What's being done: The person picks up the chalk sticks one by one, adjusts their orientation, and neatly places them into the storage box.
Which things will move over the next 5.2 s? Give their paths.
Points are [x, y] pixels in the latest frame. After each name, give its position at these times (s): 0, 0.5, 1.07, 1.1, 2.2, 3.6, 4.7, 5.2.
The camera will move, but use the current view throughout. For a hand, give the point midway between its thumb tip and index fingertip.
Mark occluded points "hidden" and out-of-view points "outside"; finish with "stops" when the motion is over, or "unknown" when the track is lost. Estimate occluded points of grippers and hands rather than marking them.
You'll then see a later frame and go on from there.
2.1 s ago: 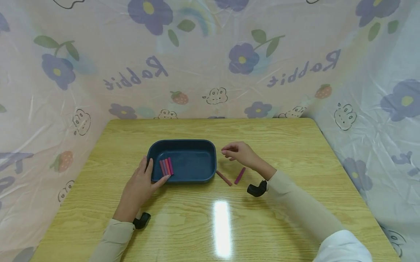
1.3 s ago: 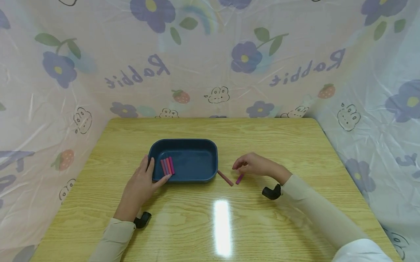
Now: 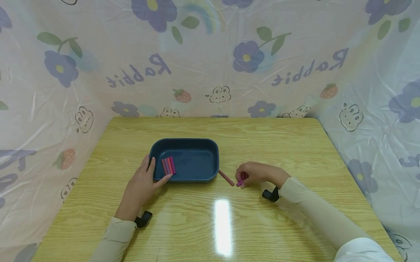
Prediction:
magenta chalk stick: [241, 181] [242, 179] [242, 160] [241, 160] [231, 152] [187, 160] [174, 161] [176, 163]
right hand: [243, 186] [241, 184] [242, 166] [243, 165] [230, 146] [185, 154] [173, 157] [174, 159]

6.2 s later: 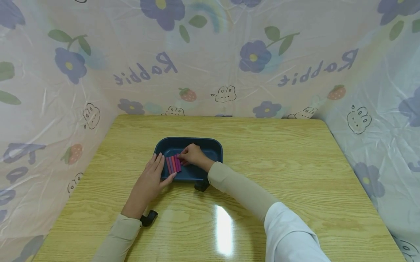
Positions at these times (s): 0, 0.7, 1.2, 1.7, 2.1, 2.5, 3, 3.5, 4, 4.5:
right hand: [179, 159] [179, 158] [183, 151] [207, 139] [226, 139] [234, 150] [237, 170] [233, 184] [236, 179] [235, 183]

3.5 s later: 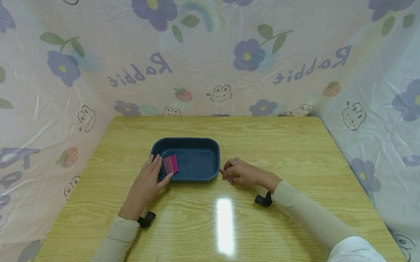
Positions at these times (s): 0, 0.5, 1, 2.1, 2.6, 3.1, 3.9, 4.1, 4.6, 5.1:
dusty pink chalk stick: [228, 177] [231, 177] [229, 180] [233, 166] [236, 160] [225, 155] [197, 157] [191, 158] [183, 160] [178, 162]
right hand: [230, 183] [232, 178] [232, 182] [233, 170] [235, 157] [225, 152] [197, 153] [191, 154] [183, 157] [178, 159]

